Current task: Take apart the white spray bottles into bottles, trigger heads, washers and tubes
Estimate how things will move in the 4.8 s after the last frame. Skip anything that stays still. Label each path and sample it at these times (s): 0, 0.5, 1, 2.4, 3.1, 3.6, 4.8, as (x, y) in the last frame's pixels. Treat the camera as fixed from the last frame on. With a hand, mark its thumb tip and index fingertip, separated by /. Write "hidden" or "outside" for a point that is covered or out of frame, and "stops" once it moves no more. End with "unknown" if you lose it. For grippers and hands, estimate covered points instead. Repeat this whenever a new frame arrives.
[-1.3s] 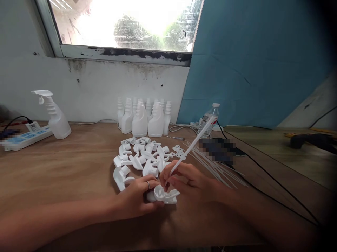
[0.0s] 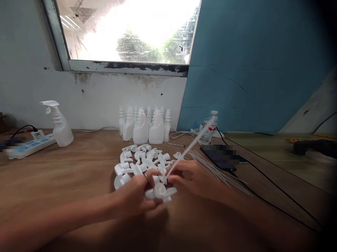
white trigger head: (161, 193) (154, 139) (219, 88) (219, 92) (169, 126) (164, 132) (165, 137)
thin white dip tube: (190, 148) (196, 140) (203, 131) (192, 115) hidden hidden hidden
white plastic bottle: (128, 128) (128, 128) (128, 128) (155, 147) (162, 181) (159, 187) (159, 188)
left hand: (158, 199)/(160, 181) (159, 144)/(160, 128) (131, 123)/(123, 118) (143, 154)/(143, 143) (160, 128)/(163, 113) (160, 130)/(166, 123) (157, 139)/(165, 132)
right hand: (168, 180)/(172, 184) (159, 144)/(155, 138) (205, 102)/(206, 99) (203, 106)/(199, 105) (164, 137)/(161, 140) (169, 149)/(154, 149) (165, 154)/(153, 156)

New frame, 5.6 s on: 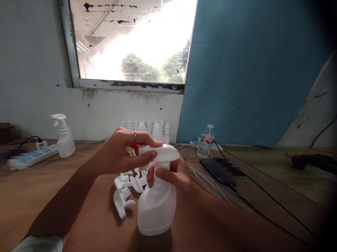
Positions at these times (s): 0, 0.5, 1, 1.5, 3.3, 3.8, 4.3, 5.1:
white trigger head: (163, 153) (163, 153) (162, 153) (164, 153) (76, 119) (71, 118) (72, 118) (77, 120)
white plastic bottle: (157, 204) (157, 203) (157, 201) (160, 201) (80, 144) (76, 143) (75, 143) (81, 145)
left hand: (155, 155)/(162, 149) (156, 153)/(162, 147) (155, 153)/(162, 146) (133, 122)/(139, 124) (89, 137)/(76, 137) (84, 137)/(72, 140) (71, 113)/(62, 112) (129, 195)/(138, 184)
right hand: (161, 168)/(153, 170) (162, 165)/(153, 173) (158, 167)/(152, 175) (150, 174)/(147, 172) unknown

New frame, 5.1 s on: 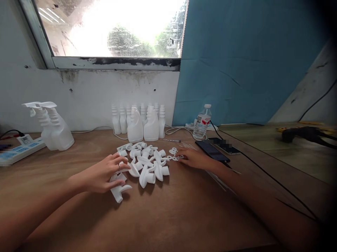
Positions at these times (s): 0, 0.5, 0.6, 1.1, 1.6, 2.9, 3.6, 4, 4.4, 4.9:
white trigger head: (119, 189) (120, 192) (133, 187) (159, 197) (159, 197) (159, 201) stops
small white washer: hidden hidden (179, 156) (159, 187) (155, 191) hidden hidden hidden hidden hidden
thin white dip tube: hidden hidden hidden hidden hidden (210, 169) (189, 140) (175, 145) (182, 151) (165, 148)
left hand: (124, 182)/(133, 170) (123, 179)/(124, 182) (127, 180)/(129, 183) (151, 203)/(151, 188) (151, 204)/(155, 198) (149, 209)/(159, 204) (148, 211)/(155, 200) (149, 209)/(156, 196) (150, 209)/(157, 196) (151, 210)/(155, 200)
right hand: (180, 159)/(175, 158) (180, 159)/(178, 156) (179, 158)/(177, 155) (166, 191)/(158, 186) (161, 202)/(157, 199) (201, 165)/(208, 165) (191, 149)/(194, 151) (160, 175)/(161, 174) (163, 184)/(161, 186) (152, 189)/(156, 194)

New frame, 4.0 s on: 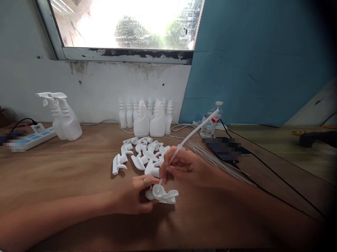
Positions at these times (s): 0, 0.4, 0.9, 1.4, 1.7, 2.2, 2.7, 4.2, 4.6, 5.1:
white trigger head: (162, 195) (162, 195) (162, 195) (160, 195) (151, 165) (165, 111) (240, 55) (215, 75) (198, 88) (186, 120)
thin white dip tube: (185, 141) (192, 147) (173, 143) (181, 146) (198, 134) (191, 118) (183, 99) (193, 99) hidden hidden
white plastic bottle: (141, 122) (141, 122) (141, 122) (141, 122) (141, 122) (141, 122) (141, 122) (165, 140) (178, 154) (180, 176)
left hand: (154, 202)/(161, 190) (155, 202)/(163, 189) (156, 202)/(160, 193) (156, 203)/(160, 194) (147, 169)/(150, 160) (163, 112)/(158, 92) (145, 111)/(139, 108) (182, 127)/(176, 113) (196, 142)/(177, 127) (195, 163)/(181, 146)
right hand: (168, 170)/(169, 168) (171, 178)/(169, 180) (158, 183)/(162, 187) (157, 186)/(158, 193) (168, 162)/(175, 171) (172, 117)/(169, 106) (217, 74)/(227, 63) (199, 94)/(200, 89) (191, 110)/(190, 102) (181, 139)/(181, 124)

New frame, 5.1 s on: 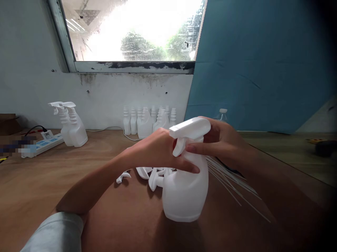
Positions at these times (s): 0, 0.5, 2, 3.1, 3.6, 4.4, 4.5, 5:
white trigger head: (190, 131) (188, 137) (184, 138) (186, 140) (185, 139) (188, 140) stops
white plastic bottle: (185, 188) (179, 189) (176, 190) (177, 191) stops
left hand: (201, 175)/(186, 157) (174, 168)/(184, 121) (180, 138)/(187, 132) (183, 139)/(186, 133) (142, 139)/(160, 109) (157, 139)/(166, 130) (159, 137)/(167, 127) (166, 136)/(165, 132)
right hand: (186, 150)/(185, 134) (179, 148)/(187, 140) (189, 155)/(174, 158) (191, 155)/(172, 156) (176, 166)/(166, 159) (178, 168)/(160, 155) (180, 168)/(161, 155) (179, 171)/(163, 172)

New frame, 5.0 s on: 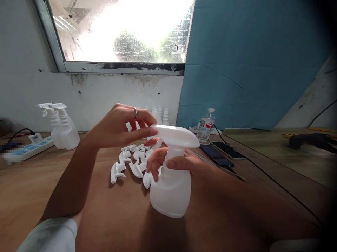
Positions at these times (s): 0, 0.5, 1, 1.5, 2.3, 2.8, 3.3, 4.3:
white trigger head: (175, 137) (85, 92) (73, 105) (66, 107) (68, 107) (71, 108) (76, 109) (76, 109)
white plastic bottle: (171, 187) (94, 132) (81, 133) (78, 135) (80, 134) (83, 135) stops
white trigger head: (117, 172) (117, 172) (117, 172) (117, 172) (117, 172) (117, 172) (120, 172) (159, 195)
small white washer: hidden hidden hidden hidden hidden hidden (184, 161) (162, 189)
left hand: (156, 134)/(156, 131) (78, 88)/(78, 89) (72, 106)/(65, 106) (66, 107)/(59, 108) (68, 110)/(58, 107) (84, 98)/(82, 94) (122, 177)/(127, 170) (156, 203)/(158, 189)
right hand: (167, 165)/(154, 167) (215, 114)/(203, 99) (225, 105)/(218, 96) (221, 109)/(214, 102) (218, 114)/(209, 107) (198, 129)/(192, 126) (185, 162)/(183, 160) (166, 195)/(161, 188)

